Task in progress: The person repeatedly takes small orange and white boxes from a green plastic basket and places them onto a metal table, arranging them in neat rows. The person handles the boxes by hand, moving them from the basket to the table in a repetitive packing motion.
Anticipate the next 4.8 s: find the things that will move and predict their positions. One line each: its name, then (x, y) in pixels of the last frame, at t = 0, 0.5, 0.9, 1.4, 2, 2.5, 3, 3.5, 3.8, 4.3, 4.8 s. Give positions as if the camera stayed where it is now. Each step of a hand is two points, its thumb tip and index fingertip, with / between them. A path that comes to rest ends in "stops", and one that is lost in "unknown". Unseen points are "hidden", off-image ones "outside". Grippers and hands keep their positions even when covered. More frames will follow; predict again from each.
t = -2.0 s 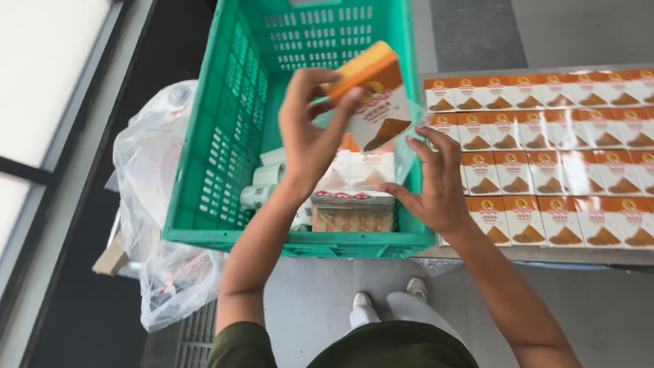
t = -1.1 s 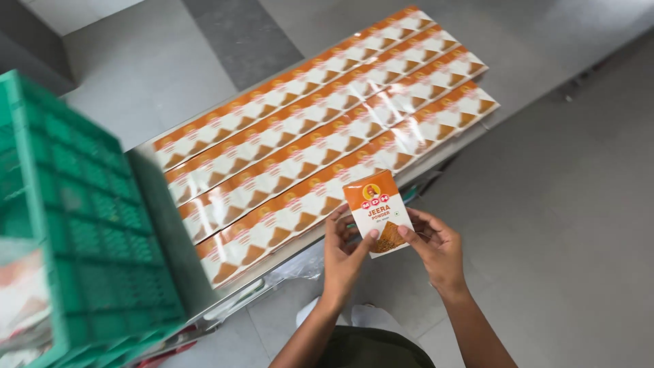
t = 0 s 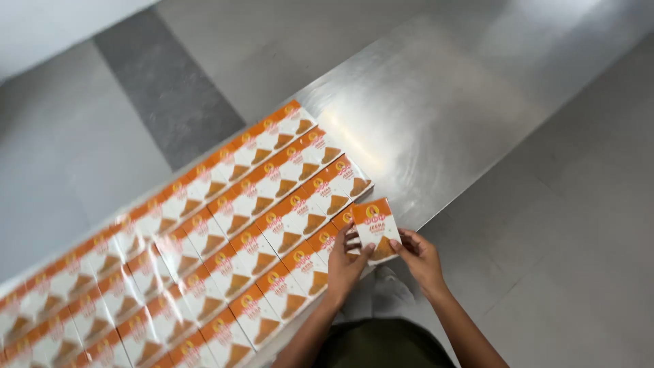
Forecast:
orange and white jeera powder box: (377, 231) (391, 185) (380, 185) (382, 189) hidden hidden hidden hidden hidden hidden hidden
left hand: (372, 246)/(352, 223) (388, 223)/(358, 202) (387, 218)/(363, 198) (389, 223)/(365, 206) outside outside outside outside outside outside outside
right hand: (393, 244)/(393, 233) (403, 195)/(405, 190) (392, 191)/(394, 187) (392, 197)/(399, 184) (292, 298)/(289, 277) outside outside outside outside outside outside

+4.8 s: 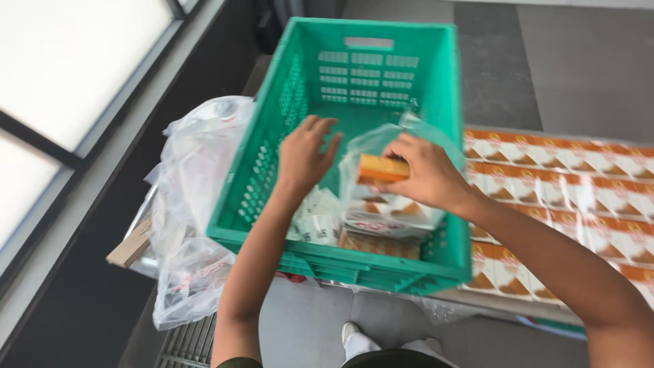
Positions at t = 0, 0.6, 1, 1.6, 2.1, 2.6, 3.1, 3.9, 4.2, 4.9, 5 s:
orange and white jeera powder box: (382, 182) outside outside outside outside outside outside outside outside stops
left hand: (342, 139)/(337, 127) (631, 309)/(606, 256) outside outside outside outside outside outside outside outside outside
right hand: (375, 194)/(388, 162) outside outside outside outside outside outside outside outside outside/(651, 231) (639, 232)/(633, 228)

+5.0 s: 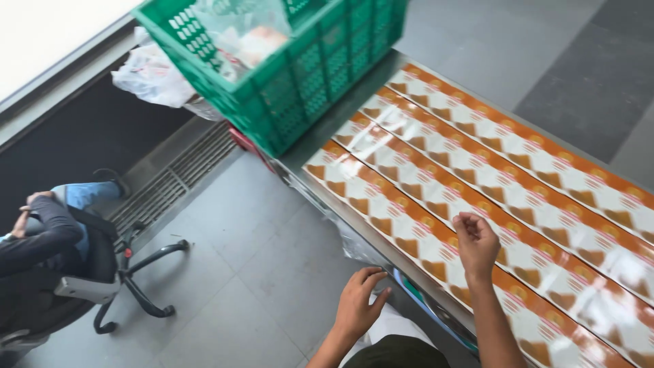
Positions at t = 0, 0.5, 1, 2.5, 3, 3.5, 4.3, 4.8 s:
orange and white jeera powder box: (264, 45) (264, 45) (264, 45) (175, 1) (331, 210) (461, 308) outside outside
left hand: (388, 292)/(385, 274) (290, 154)/(286, 139) (292, 44)/(294, 39) (169, 7)/outside (295, 183)/(302, 163) (433, 315)/(448, 278) outside outside
right hand: (458, 219)/(461, 216) (365, 90)/(367, 84) (269, 18)/(269, 12) (227, 67)/(251, 54) (332, 243)/(359, 231) (450, 340)/(466, 334) outside outside

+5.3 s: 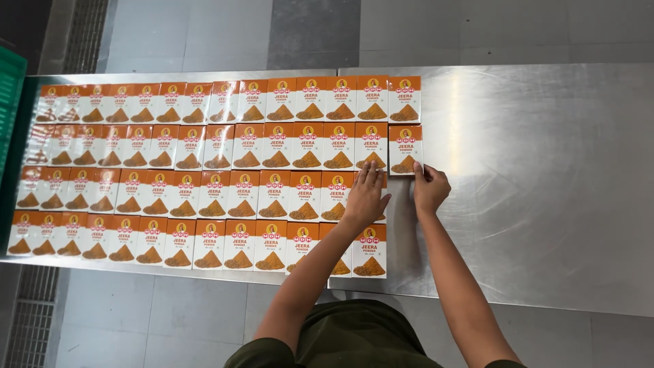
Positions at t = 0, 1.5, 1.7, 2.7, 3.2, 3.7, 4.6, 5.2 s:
orange and white jeera powder box: (406, 149) hidden hidden hidden hidden hidden hidden (426, 144)
left hand: (389, 195)/(379, 169) (122, 338)/(101, 330) (71, 346)/(48, 342) outside outside outside outside outside/(29, 361)
right hand: (415, 162)/(423, 165) (158, 261)/(166, 248) (82, 273)/(87, 260) outside outside outside outside outside

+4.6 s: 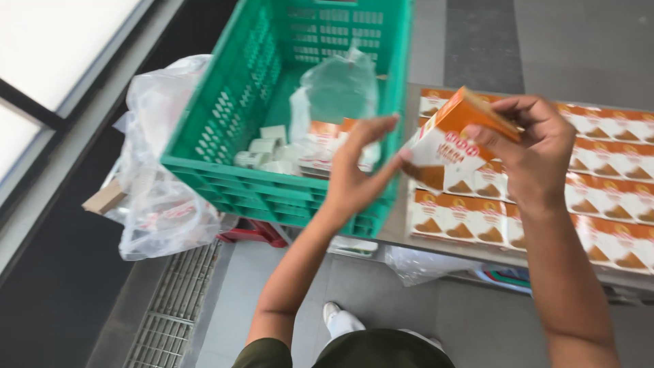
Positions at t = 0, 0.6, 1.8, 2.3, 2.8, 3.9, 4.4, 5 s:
orange and white jeera powder box: (455, 141) (627, 288) outside outside outside hidden hidden hidden
left hand: (405, 153)/(393, 117) (610, 299)/(594, 279) outside outside outside outside (589, 261)/(573, 249) (416, 102)/(422, 94)
right hand: (475, 127)/(495, 112) (650, 329)/outside outside outside outside outside (605, 167)/(613, 153) (484, 86)/(492, 77)

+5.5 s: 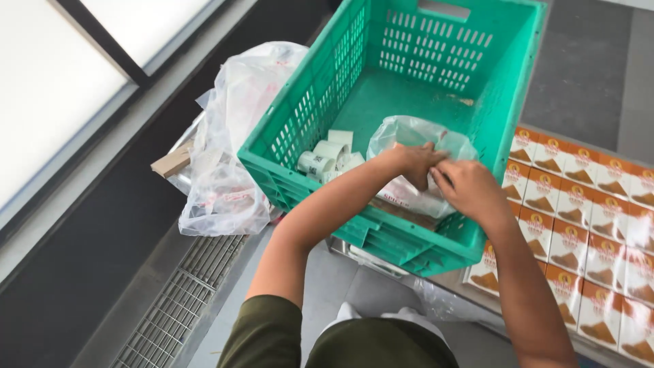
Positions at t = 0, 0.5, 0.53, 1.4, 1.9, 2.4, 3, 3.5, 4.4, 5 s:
orange and white jeera powder box: (431, 182) (441, 151) (441, 150) (421, 102) outside outside outside outside outside hidden
left hand: (422, 193)/(449, 155) (442, 168)/(442, 126) (436, 169)/(442, 121) (392, 115)/(413, 73) outside outside outside outside outside outside
right hand: (433, 173)/(441, 174) (451, 148)/(457, 145) (454, 146)/(460, 144) (533, 258)/(551, 240) outside outside outside outside outside outside

